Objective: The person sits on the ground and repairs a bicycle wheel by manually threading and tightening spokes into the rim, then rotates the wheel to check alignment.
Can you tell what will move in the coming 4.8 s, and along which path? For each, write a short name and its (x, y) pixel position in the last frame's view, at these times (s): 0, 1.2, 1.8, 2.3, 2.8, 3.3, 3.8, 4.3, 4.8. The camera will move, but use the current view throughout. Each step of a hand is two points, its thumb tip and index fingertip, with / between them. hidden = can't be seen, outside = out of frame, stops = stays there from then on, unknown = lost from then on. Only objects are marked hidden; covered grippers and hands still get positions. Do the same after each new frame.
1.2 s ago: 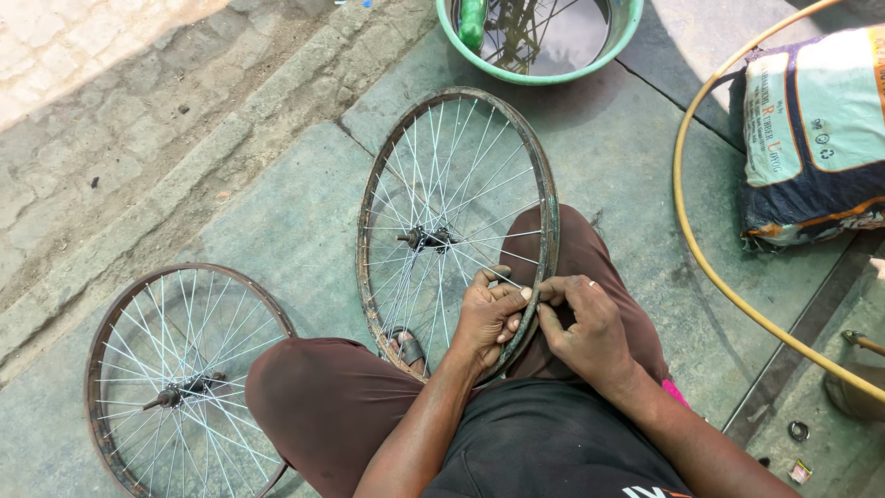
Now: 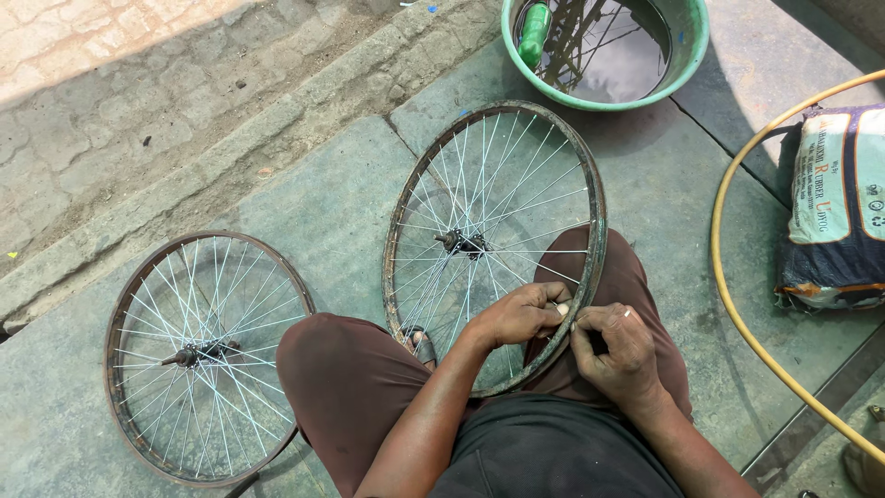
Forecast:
rusty bicycle wheel with partly laced spokes: (494, 248) (496, 247) (494, 226) (484, 230) (486, 233) (493, 229) (485, 224) stops
left hand: (571, 313)/(567, 318) (569, 301)/(562, 317) (575, 288)/(569, 304) (580, 280)/(579, 301) (475, 254)/(463, 244) (465, 278)/(453, 285) (488, 256)/(484, 273) (460, 271)/(451, 273) (464, 286)/(445, 275)
right hand: (576, 325)/(583, 325) (581, 322)/(585, 319) (587, 313)/(586, 310) (590, 308)/(587, 304) (589, 304)/(590, 303) (554, 299)/(556, 293) (488, 323)/(483, 289) (484, 297)/(489, 293) (476, 301)/(483, 298)

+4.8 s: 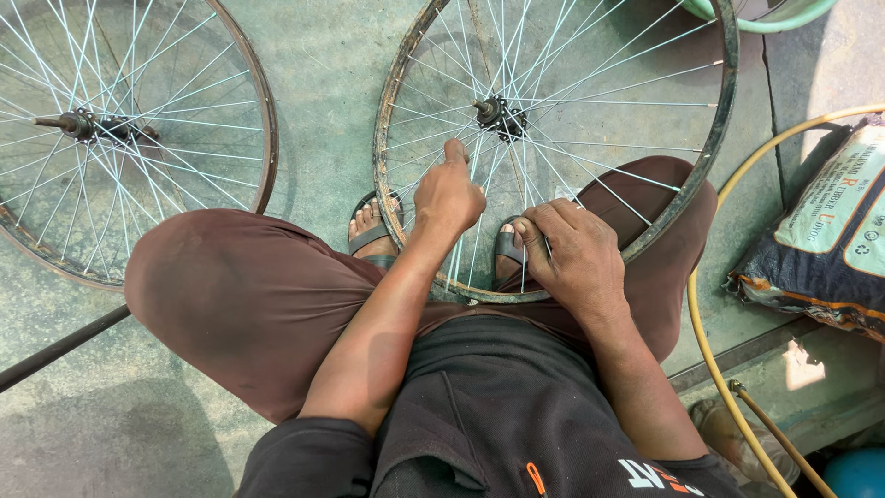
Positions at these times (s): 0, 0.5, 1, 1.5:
left hand: (472, 188)/(455, 166) (469, 192)/(453, 187) (516, 181)/(513, 190) (525, 200)/(507, 190)
right hand: (514, 224)/(521, 223) (512, 225)/(521, 221) (512, 275)/(503, 248) (584, 259)/(662, 228)

